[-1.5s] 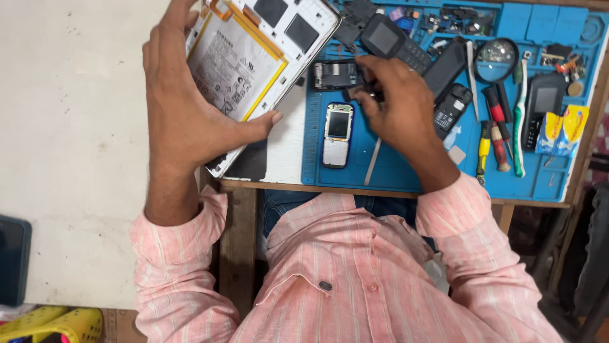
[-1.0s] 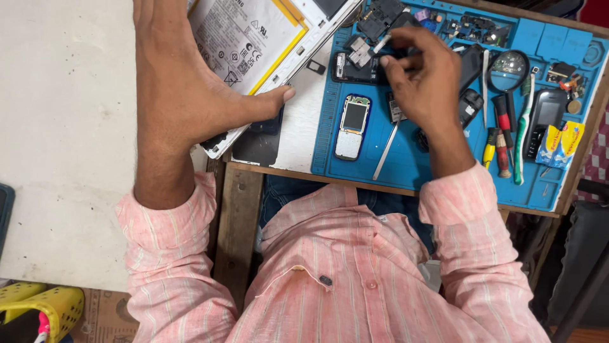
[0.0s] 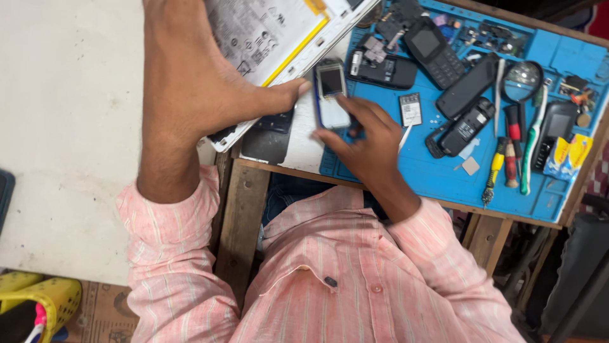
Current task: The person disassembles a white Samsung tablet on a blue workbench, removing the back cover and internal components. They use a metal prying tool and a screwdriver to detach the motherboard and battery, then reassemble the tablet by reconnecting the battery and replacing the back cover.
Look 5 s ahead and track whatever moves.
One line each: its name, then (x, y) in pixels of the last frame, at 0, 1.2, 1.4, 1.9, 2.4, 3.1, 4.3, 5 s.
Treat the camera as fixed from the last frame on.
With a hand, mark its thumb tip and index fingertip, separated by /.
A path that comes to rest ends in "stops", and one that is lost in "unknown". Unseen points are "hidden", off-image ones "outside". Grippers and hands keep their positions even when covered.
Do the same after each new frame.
opened white Samsung tablet: (268, 40) (384, 177) (380, 178) (377, 184) (373, 190) (374, 188) (375, 189) (378, 191)
blue-edged phone with white keypad: (331, 95) (320, 42) (320, 42) (320, 42) (320, 42) (320, 42) hidden hidden
black phone housing with label: (463, 129) (463, 129) (463, 129) (490, 133) (470, 123) (464, 134) (322, 48) (322, 48)
left hand: (276, 83)/outside (372, 224)/(417, 151) (376, 224)/(418, 157) (370, 228)/(416, 166) (364, 231)/(416, 178) (360, 233)/(409, 174) (355, 231)/(411, 173) (357, 229)/(417, 176)
right hand: (314, 135)/(340, 95) (500, 77)/(512, 47) (494, 120)/(516, 92) (463, 158)/(521, 104) (454, 157)/(499, 94) (474, 159)/(489, 113) outside outside

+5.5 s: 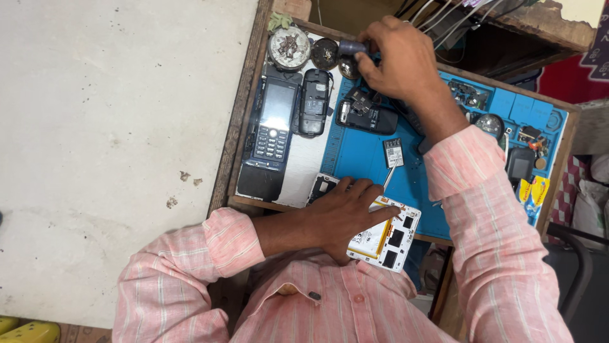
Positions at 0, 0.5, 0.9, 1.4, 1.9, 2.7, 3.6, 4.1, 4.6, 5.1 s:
opened white Samsung tablet: (364, 222) (361, 218) (362, 217) (363, 217) (364, 202) (363, 199) stops
black backless phone with silver end: (367, 117) (367, 117) (367, 117) (367, 117) (367, 117) (364, 136) (274, 123) stops
black keypad phone: (411, 100) (411, 100) (414, 99) (421, 111) (428, 123) stops
flat black plastic plate: (382, 73) (382, 73) (382, 73) (382, 73) (382, 73) (382, 73) (382, 73) (382, 82) (383, 92) (443, 92)
left hand: (344, 258)/(396, 208) (343, 258)/(396, 206) (346, 259)/(398, 204) (343, 258)/(398, 205) (354, 246)/(401, 189) (354, 242)/(399, 185) (360, 238)/(400, 176) (362, 245)/(399, 179) (364, 249)/(399, 180) (361, 244)/(398, 180)
right hand: (361, 59)/(365, 43) (388, 57)/(399, 33) (402, 115)/(408, 74) (379, 104)/(371, 90) (456, 127)/(461, 119) (382, 156)/(381, 115) (389, 113)/(407, 72) (382, 113)/(400, 85) (386, 110)/(394, 95) (465, 98)/(450, 106)

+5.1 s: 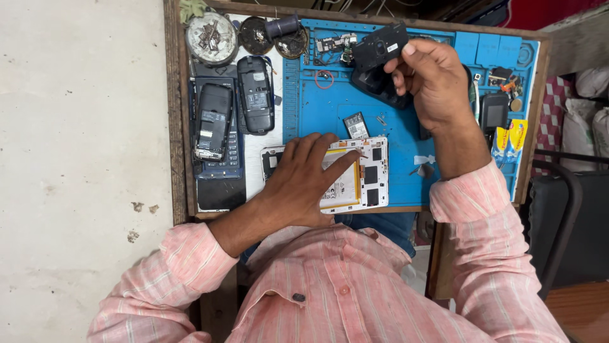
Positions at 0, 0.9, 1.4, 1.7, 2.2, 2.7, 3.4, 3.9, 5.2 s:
black keypad phone: (379, 86) (379, 86) (379, 86) (379, 86) (379, 86) (369, 76) (425, 43) (420, 48) (415, 51)
flat black plastic plate: (381, 46) (332, 77) (238, 121) (207, 90) (216, 77) stops
small circuit board with silver shields: hidden hidden (401, 65) (401, 65) (401, 65) (401, 65) (401, 65) (401, 65) (391, 86)
left hand: (336, 224)/(356, 151) (329, 225)/(356, 157) (330, 227)/(354, 161) (328, 224)/(350, 162) (328, 222)/(347, 163) (332, 224)/(356, 157) stops
right hand: (408, 45)/(395, 57) (345, 66)/(346, 78) (253, 121)/(237, 94) (217, 70)/(214, 62) (235, 74)/(231, 62) (344, 95)/(360, 51) (427, 73)/(447, 32) (417, 81)/(426, 30) (404, 101)/(411, 100)

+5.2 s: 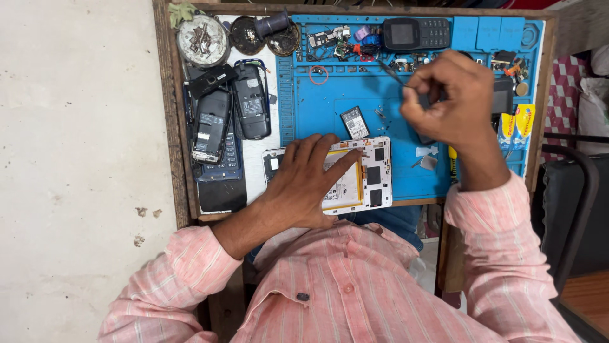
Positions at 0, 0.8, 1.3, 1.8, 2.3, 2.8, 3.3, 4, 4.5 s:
opened white Samsung tablet: (328, 178) (328, 178) (329, 178) (345, 207) (345, 209) (348, 210) (288, 106) (279, 113) (284, 111)
small phone battery: (355, 124) (355, 124) (355, 124) (355, 124) (343, 99) (329, 95) stops
metal tweezers: hidden hidden hidden (358, 143) (372, 162) (372, 107) (378, 140) (343, 185) (369, 141)
small circuit board with silver shields: (392, 74) (315, 54) stops
left hand: (340, 225)/(357, 150) (338, 224)/(358, 150) (334, 219)/(358, 151) (340, 247)/(381, 190) (333, 248)/(379, 192) (330, 232)/(388, 198) (286, 155)/(262, 63) (264, 154)/(241, 69) (267, 155)/(246, 65)
right hand: (406, 89)/(414, 88) (315, 91)/(326, 77) (377, 90)/(382, 79) (344, 157)/(370, 120) (352, 121)/(347, 97) (399, 84)/(391, 76) (394, 156)/(401, 145) (364, 187)/(362, 182) (377, 164)/(378, 159)

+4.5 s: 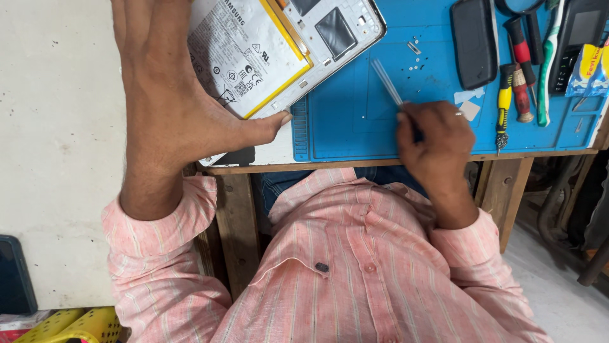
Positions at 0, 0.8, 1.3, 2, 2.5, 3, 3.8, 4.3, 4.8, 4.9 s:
small phone battery: (348, 29) (348, 29) (348, 29) (348, 29) (348, 29) (348, 29) (348, 29) (424, 22) (445, 7) (445, 7)
metal tweezers: (390, 88) (355, 112) (335, 118) (371, 93) (403, 91) (359, 76) (365, 57) (430, 40) (442, 74) (449, 63)
left hand: (255, 111)/outside (265, 118)/outside (262, 115)/outside (268, 114)/outside (270, 109)/outside (272, 115)/outside (273, 118)/outside (266, 118)/outside (267, 117)/outside (272, 120)/outside
right hand: (399, 117)/(401, 111) (362, 137)/(368, 129) (349, 145)/(346, 129) (389, 123)/(385, 111) (419, 117)/(415, 108) (363, 101)/(358, 84) (350, 88)/(350, 68) (408, 78)/(414, 60) (440, 106)/(436, 95) (448, 95)/(441, 84)

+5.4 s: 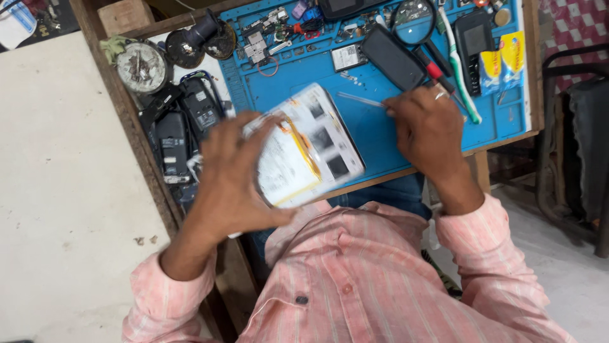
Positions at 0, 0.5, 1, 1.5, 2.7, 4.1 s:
opened white Samsung tablet: (281, 157) (317, 158) (330, 145) (333, 147) stops
black phone back cover: (394, 58) (386, 60) (386, 60) (385, 63) (243, 115) (243, 115)
metal tweezers: (364, 100) (373, 86) (470, 54) (472, 48) stops
yellow and blue sachets: (501, 63) (501, 63) (501, 63) (501, 63) (501, 63) (547, 64)
left hand: (289, 208)/(275, 120) (328, 205)/(348, 128) (336, 186)/(359, 116) (339, 190)/(358, 115) (351, 187)/(358, 119) (359, 189)/(367, 119)
right hand: (393, 110)/(386, 108) (407, 102)/(401, 92) (482, 87)/(484, 76) (402, 95)/(402, 85) (393, 96)/(390, 80) (474, 91)/(513, 64)

